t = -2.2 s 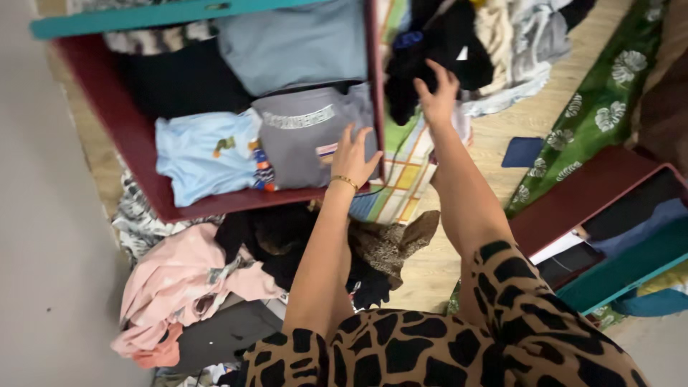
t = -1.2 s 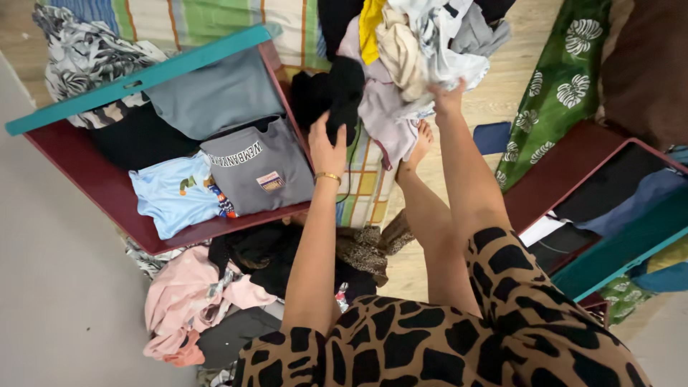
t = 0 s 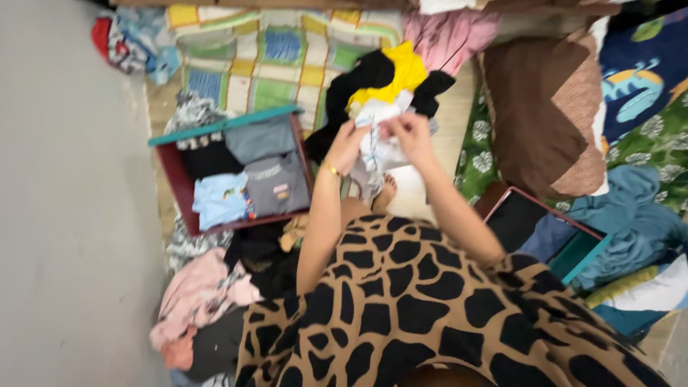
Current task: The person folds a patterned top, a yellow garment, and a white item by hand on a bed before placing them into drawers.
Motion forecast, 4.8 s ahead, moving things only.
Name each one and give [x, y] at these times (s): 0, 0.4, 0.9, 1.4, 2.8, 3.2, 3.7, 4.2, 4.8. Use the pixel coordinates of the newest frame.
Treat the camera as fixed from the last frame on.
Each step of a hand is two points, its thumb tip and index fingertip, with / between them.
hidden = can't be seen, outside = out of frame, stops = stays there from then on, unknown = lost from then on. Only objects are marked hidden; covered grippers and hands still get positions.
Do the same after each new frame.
white top with blue leaf print: [378, 134] [346, 138] [335, 151] [360, 206] [384, 149] [381, 163] [410, 136] [371, 167] [346, 180]
left hand: [368, 126]/[374, 123] [312, 125]/[330, 121] [310, 141]/[315, 128] [357, 225]/[377, 214] [318, 149]/[364, 139] [359, 145]/[352, 140] [362, 176]/[351, 166] [335, 138]/[358, 131] [380, 167]/[368, 143]
right hand: [386, 120]/[382, 120] [369, 142]/[377, 134] [347, 156]/[352, 158] [329, 163]/[321, 155] [432, 114]/[449, 89] [426, 121]/[418, 99] [474, 90]/[499, 67] [412, 160]/[399, 138] [399, 172]/[400, 147]

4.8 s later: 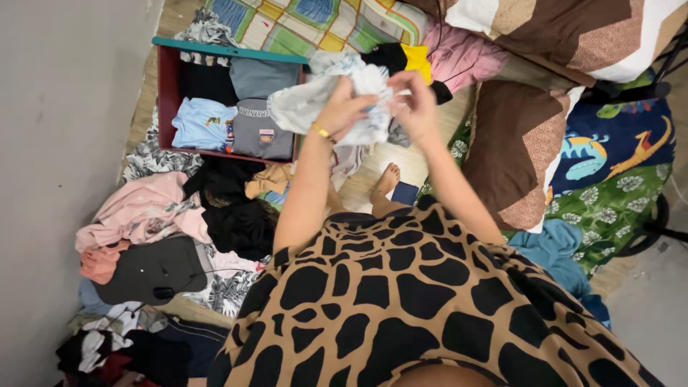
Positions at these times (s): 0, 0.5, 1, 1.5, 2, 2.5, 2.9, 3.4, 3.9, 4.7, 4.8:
white top with blue leaf print: [339, 99] [376, 84] [401, 94] [392, 89] [409, 85] [388, 90] [381, 91] [393, 73] [391, 98] [450, 74] [467, 73]
left hand: [371, 98]/[367, 77] [345, 103]/[331, 75] [308, 115]/[315, 105] [287, 81]/[275, 77] [299, 98]/[304, 94] [275, 91]/[267, 89] [265, 79]/[255, 78] [292, 70]/[293, 71] [402, 87]/[396, 71] [421, 86]/[406, 60] [423, 74]/[411, 56]
right hand: [386, 103]/[393, 83] [426, 54]/[427, 50] [494, 48]/[511, 49] [511, 84]/[504, 76] [536, 63]/[521, 53] [519, 76]/[513, 71] [500, 79]/[508, 74] [496, 51]/[508, 45] [404, 78]/[412, 67] [491, 62]/[508, 30] [512, 62]/[531, 31]

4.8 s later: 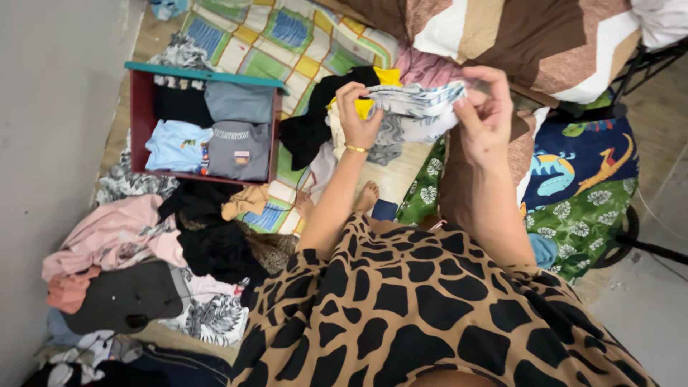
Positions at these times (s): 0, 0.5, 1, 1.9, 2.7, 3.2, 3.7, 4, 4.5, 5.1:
white top with blue leaf print: [417, 108] [466, 99] [479, 20] outside outside outside outside outside outside outside
left hand: [380, 105]/[366, 89] [414, 86]/[419, 77] [409, 23]/[418, 16] outside [467, 30]/[465, 22] outside outside outside [449, 14]/[437, 16] outside
right hand: [453, 101]/[469, 72] [537, 80]/[559, 57] outside outside [550, 27]/[550, 18] outside outside outside outside outside

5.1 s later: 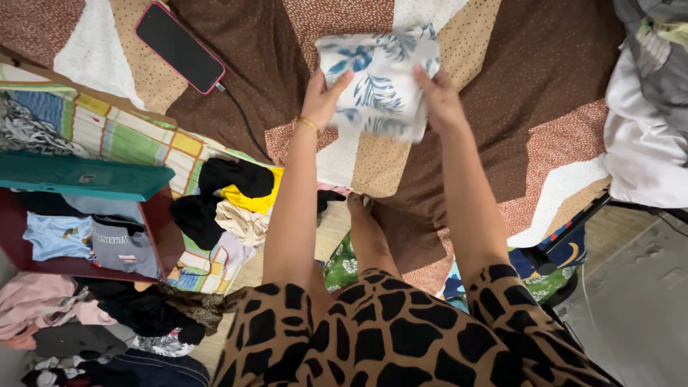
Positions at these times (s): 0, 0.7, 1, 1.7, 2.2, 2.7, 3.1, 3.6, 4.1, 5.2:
white top with blue leaf print: [378, 84] [373, 119] [374, 118] [354, 195] [268, 302] [299, 342] [315, 356] [330, 326] [327, 314] [322, 334]
left hand: [351, 73]/[347, 63] [341, 133]/[332, 123] [355, 137]/[332, 128] [328, 243]/[331, 218] outside outside outside [343, 376]/[357, 364] [337, 360]/[351, 350] outside
right hand: [414, 71]/[419, 69] [417, 122]/[422, 121] [401, 127]/[416, 125] [392, 257]/[396, 241] outside outside outside outside outside outside

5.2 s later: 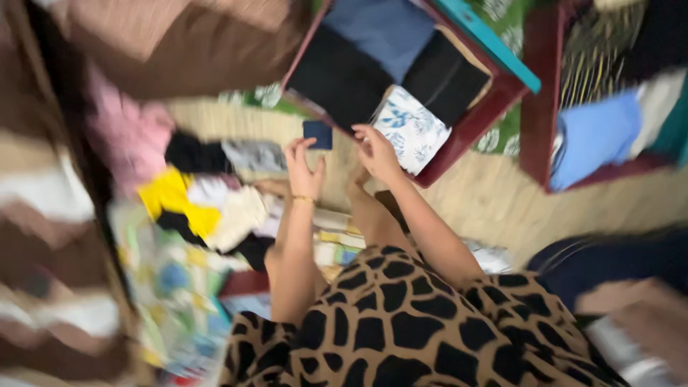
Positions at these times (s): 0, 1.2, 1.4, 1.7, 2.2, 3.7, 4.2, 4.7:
yellow shorts: [177, 200] [177, 200] [177, 200] [193, 142] [144, 232] [144, 321] [159, 323] [114, 340]
left hand: [321, 158]/[313, 139] [250, 193]/[240, 188] [256, 195]/[246, 191] [259, 197]/[252, 194] [181, 212]/[161, 221] [137, 307]/[137, 289] [219, 291]/[221, 271] [161, 313]/[139, 309]
right hand: [361, 151]/[357, 130] [243, 151]/[239, 150] [238, 142]/[229, 138] [224, 139]/[224, 135] [188, 234]/[172, 217] [167, 249]/[166, 241] [115, 247]/[118, 253] [152, 255]/[142, 254]

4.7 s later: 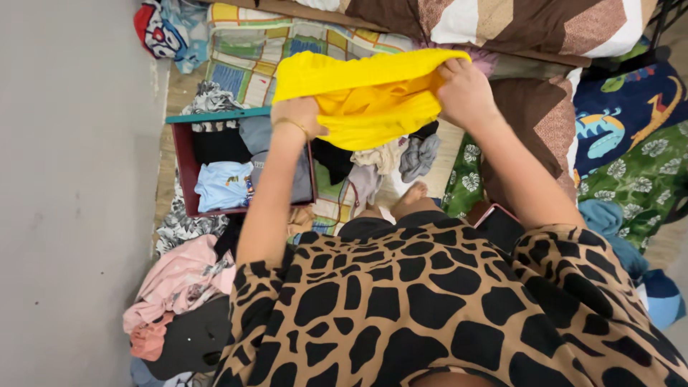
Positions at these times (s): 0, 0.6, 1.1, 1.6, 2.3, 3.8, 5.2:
yellow shorts: [363, 97] [346, 111] [379, 110] [413, 100] [462, 72] outside outside
left hand: [328, 134]/[312, 110] [327, 84]/[306, 58] [354, 124]/[354, 101] [342, 77]/[327, 63] [370, 55]/[364, 70] outside outside
right hand: [443, 97]/[444, 88] [423, 172]/[433, 150] [442, 113]/[441, 108] [494, 94]/[494, 93] [545, 29]/[555, 31] outside outside

